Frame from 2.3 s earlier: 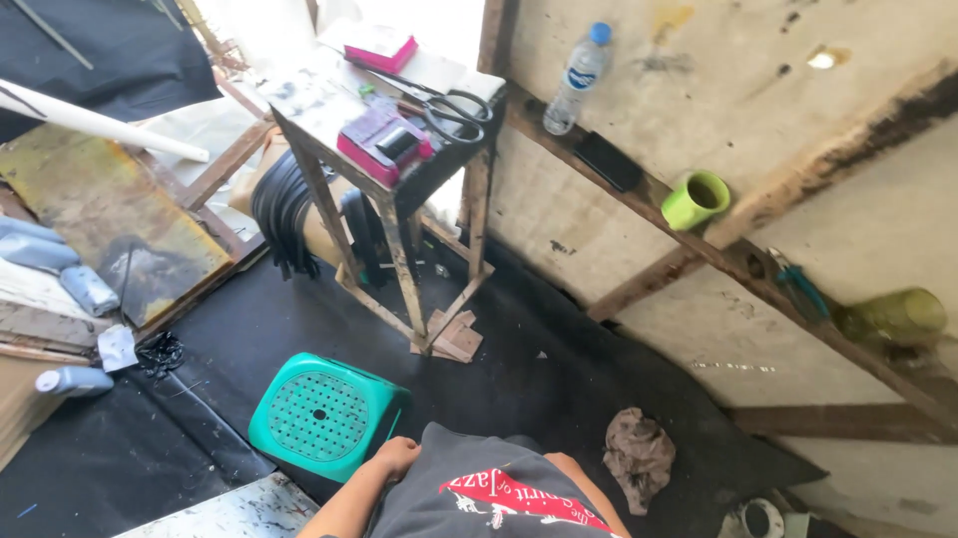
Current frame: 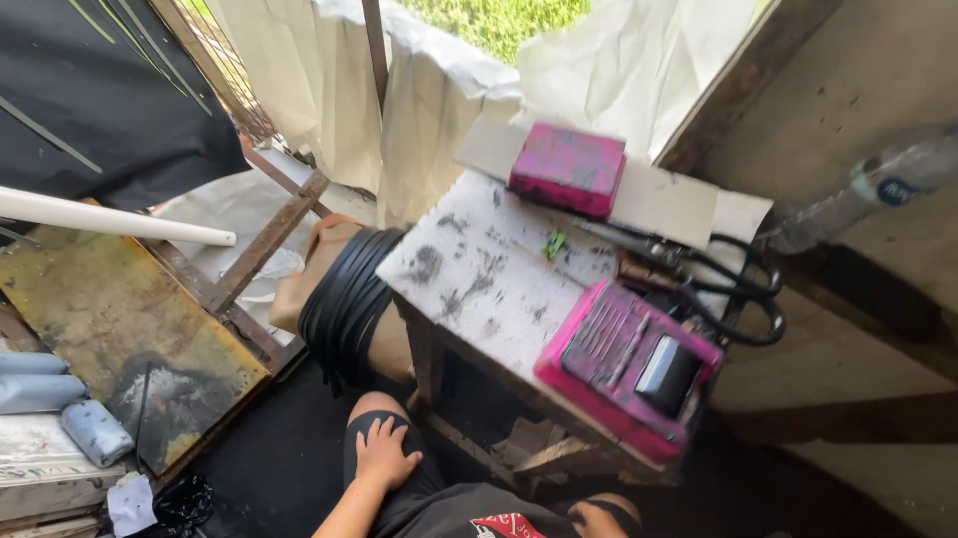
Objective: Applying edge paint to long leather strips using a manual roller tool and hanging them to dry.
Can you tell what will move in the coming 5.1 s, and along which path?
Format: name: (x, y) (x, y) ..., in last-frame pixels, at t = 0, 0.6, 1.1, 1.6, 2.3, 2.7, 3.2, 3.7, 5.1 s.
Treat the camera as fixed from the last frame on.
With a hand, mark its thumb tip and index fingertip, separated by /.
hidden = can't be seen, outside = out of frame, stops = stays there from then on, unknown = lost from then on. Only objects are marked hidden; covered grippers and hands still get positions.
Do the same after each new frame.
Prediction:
long black leather strip: hidden hidden hidden (337, 289) (348, 305) (355, 351) (359, 398) (423, 413) (399, 425)
left hand: (419, 452)/(404, 428) (374, 361)/(372, 347) (345, 317)/(336, 309) (336, 317)/(328, 314) (348, 319)/(345, 319) (355, 362)/(366, 354) (311, 355)/(321, 341) (338, 357)/(349, 344) (356, 363)/(377, 352)
right hand: (567, 523)/(566, 514) (536, 536)/(537, 524) (546, 525)/(548, 513) (535, 521)/(537, 511) (524, 523)/(524, 513) (441, 498)/(434, 466) (506, 535)/(494, 529) outside/(621, 535) outside

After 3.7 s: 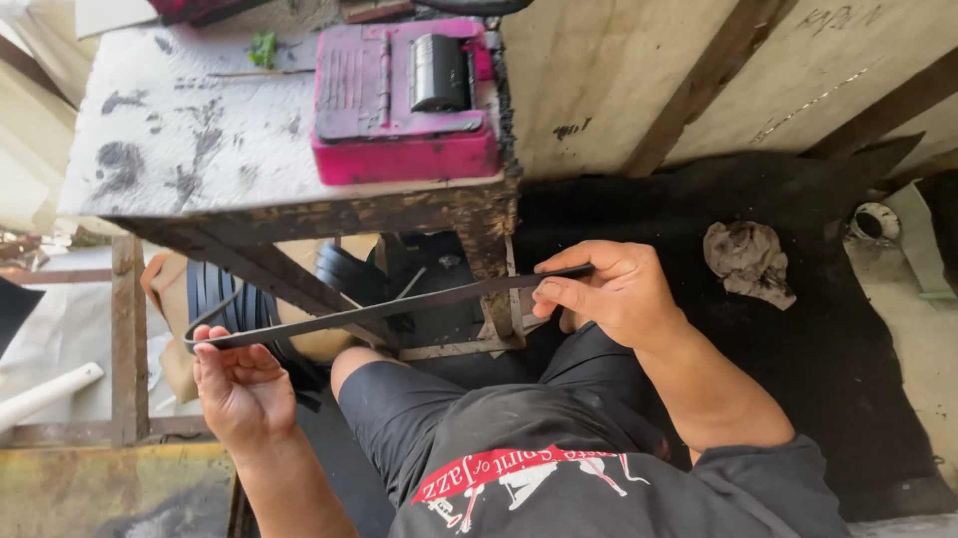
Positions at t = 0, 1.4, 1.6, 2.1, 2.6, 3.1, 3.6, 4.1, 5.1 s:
long black leather strip: (307, 326) (297, 355) (279, 372) (281, 391) (189, 234) (153, 111) (221, 65) (208, 67) (368, 61)
left hand: (200, 352)/(205, 334) (250, 351)/(263, 326) (243, 352)/(314, 347) (411, 377)/(421, 344) (153, 252)/(157, 230) (121, 100)/(137, 72) (197, 70)/(200, 64) (176, 70)/(174, 62) (340, 66)/(336, 56)
right hand: (543, 290)/(541, 275) (514, 297)/(512, 278) (519, 315)/(509, 299) (426, 382)/(406, 373) (461, 149)/(466, 123) (433, 41)/(408, 28) (431, 35)/(405, 29) (416, 51)/(386, 48) (564, 52)/(544, 50)

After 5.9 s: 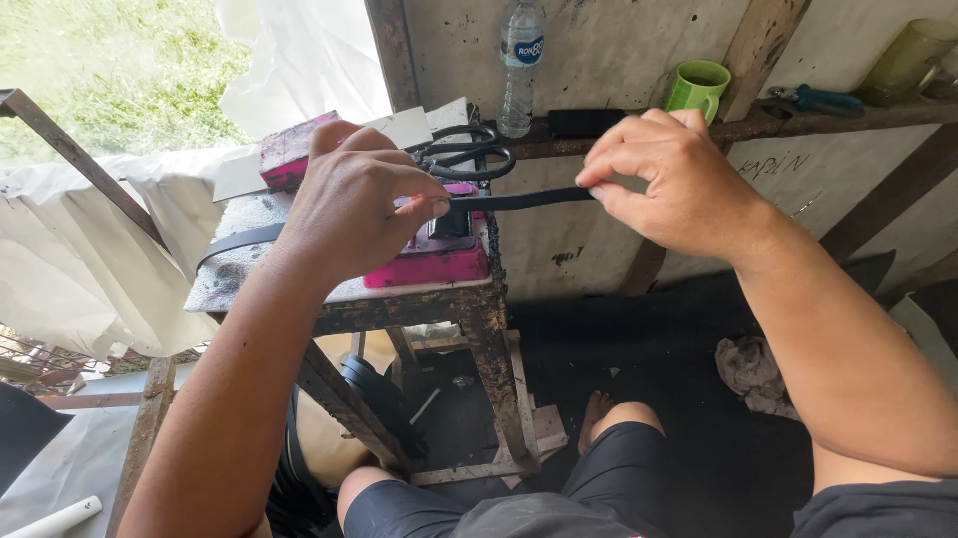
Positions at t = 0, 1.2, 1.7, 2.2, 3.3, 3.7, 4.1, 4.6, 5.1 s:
long black leather strip: (472, 203) (344, 225) (424, 210) (483, 200) (362, 217) (424, 208) (478, 199) (487, 191) (434, 203)
left hand: (449, 201)/(448, 203) (320, 232)/(319, 223) (392, 215)/(393, 214) (445, 204)/(442, 201) (325, 223)/(325, 213) (387, 209)/(390, 206) (434, 205)/(435, 204) (450, 187)/(451, 186) (393, 212)/(398, 206)
right hand: (592, 188)/(577, 185) (465, 199)/(450, 204) (540, 188)/(526, 196) (588, 184)/(574, 188) (464, 198)/(441, 203) (527, 185)/(505, 196) (575, 182)/(551, 188) (566, 177)/(526, 184) (493, 191)/(471, 192)

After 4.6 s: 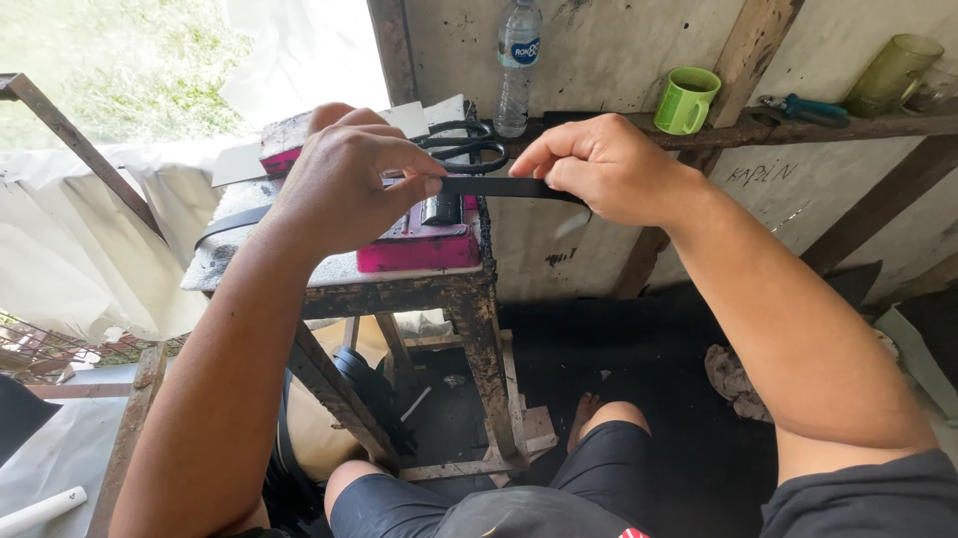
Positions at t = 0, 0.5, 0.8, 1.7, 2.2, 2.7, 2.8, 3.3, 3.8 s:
long black leather strip: (479, 185) (427, 195) (392, 198) (489, 191) (510, 178) (462, 193) (444, 195) (414, 199) (497, 190)
left hand: (443, 179)/(444, 179) (387, 203)/(392, 197) (326, 209)/(325, 205) (423, 196)/(423, 195) (435, 179)/(436, 175) (424, 198)/(422, 191) (391, 208)/(390, 196) (347, 208)/(345, 202) (422, 199)/(422, 191)
right hand: (555, 174)/(516, 180) (484, 185)/(463, 186) (470, 187)/(445, 194) (565, 180)/(545, 184) (576, 171)/(546, 176) (504, 180)/(475, 181) (496, 181)/(469, 184) (488, 186)/(460, 190) (562, 181)/(543, 181)

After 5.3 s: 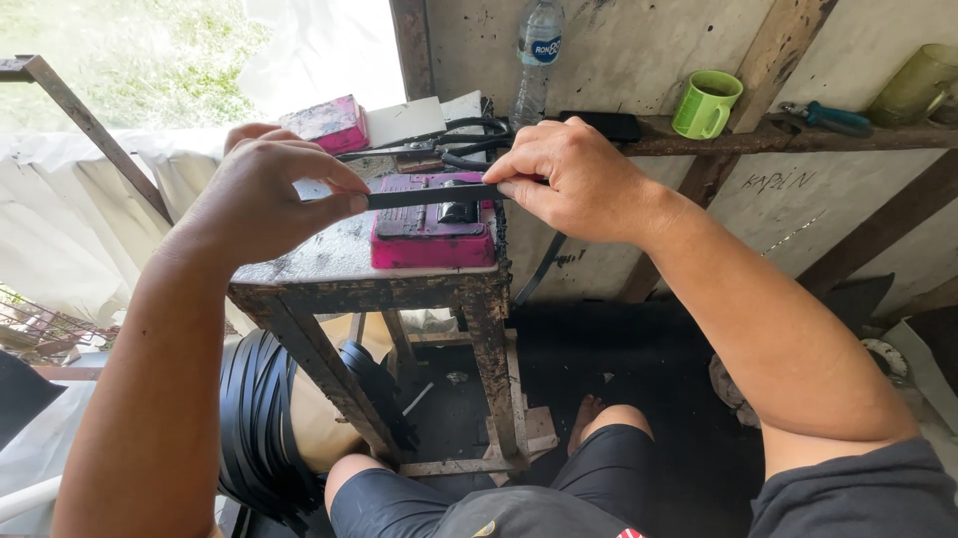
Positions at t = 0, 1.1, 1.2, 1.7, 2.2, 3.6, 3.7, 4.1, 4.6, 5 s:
long black leather strip: (437, 194) (536, 188) (535, 188) (515, 182) (464, 190) (558, 184) (562, 181) (541, 177) (489, 185) (469, 191)
left hand: (364, 203)/(362, 192) (463, 190)/(462, 186) (466, 186)/(465, 183) (483, 175)/(484, 174) (358, 203)/(359, 197) (459, 183)/(459, 185) (462, 178)/(461, 179) (484, 172)/(479, 172) (390, 195)/(391, 189) (361, 195)/(360, 198)
right hand: (505, 179)/(488, 184) (597, 181)/(582, 180) (599, 178)/(582, 179) (547, 171)/(521, 178) (517, 179)/(495, 181) (610, 176)/(591, 174) (612, 173)/(586, 172) (564, 167)/(537, 174) (533, 176)/(508, 175) (512, 183)/(486, 182)

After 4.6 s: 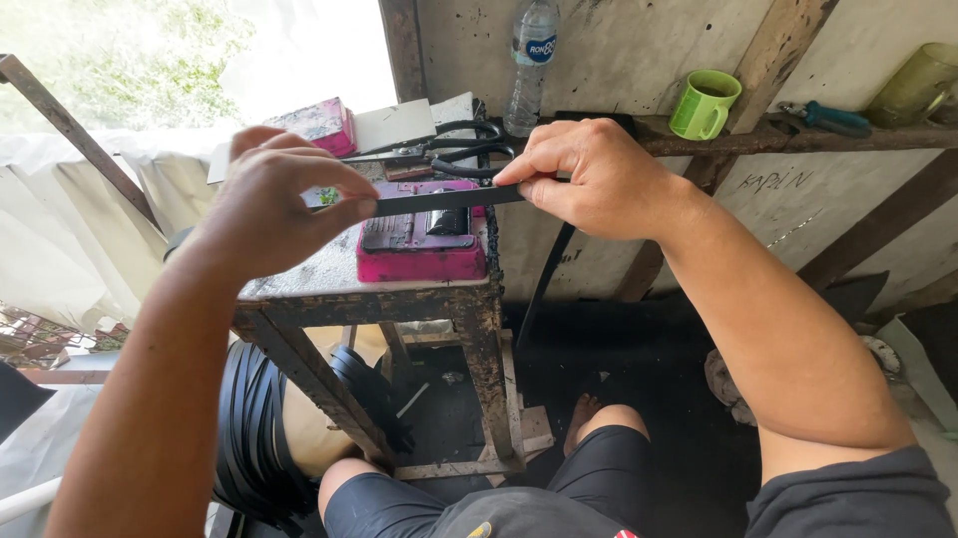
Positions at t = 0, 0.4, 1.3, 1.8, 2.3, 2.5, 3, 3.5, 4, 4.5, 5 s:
long black leather strip: (479, 196) (458, 202) (564, 198) (571, 185) (519, 194) (503, 194) (482, 201) (565, 194) (583, 194) (609, 229) (573, 238)
left hand: (376, 207)/(378, 199) (346, 207)/(345, 209) (449, 197)/(447, 200) (473, 175)/(469, 183) (446, 191)/(447, 188) (377, 204)/(381, 197) (363, 208)/(361, 203) (436, 199)/(437, 200) (465, 187)/(461, 189) (473, 181)/(473, 181) (354, 204)/(355, 204)
right hand: (524, 186)/(498, 185) (503, 193)/(476, 192) (602, 191)/(579, 188) (595, 173)/(569, 179) (541, 187)/(523, 184) (534, 186)/(515, 182) (518, 195)/(500, 196) (589, 189)/(575, 186) (608, 183)/(583, 183) (551, 182)/(533, 179) (526, 192)/(505, 185)

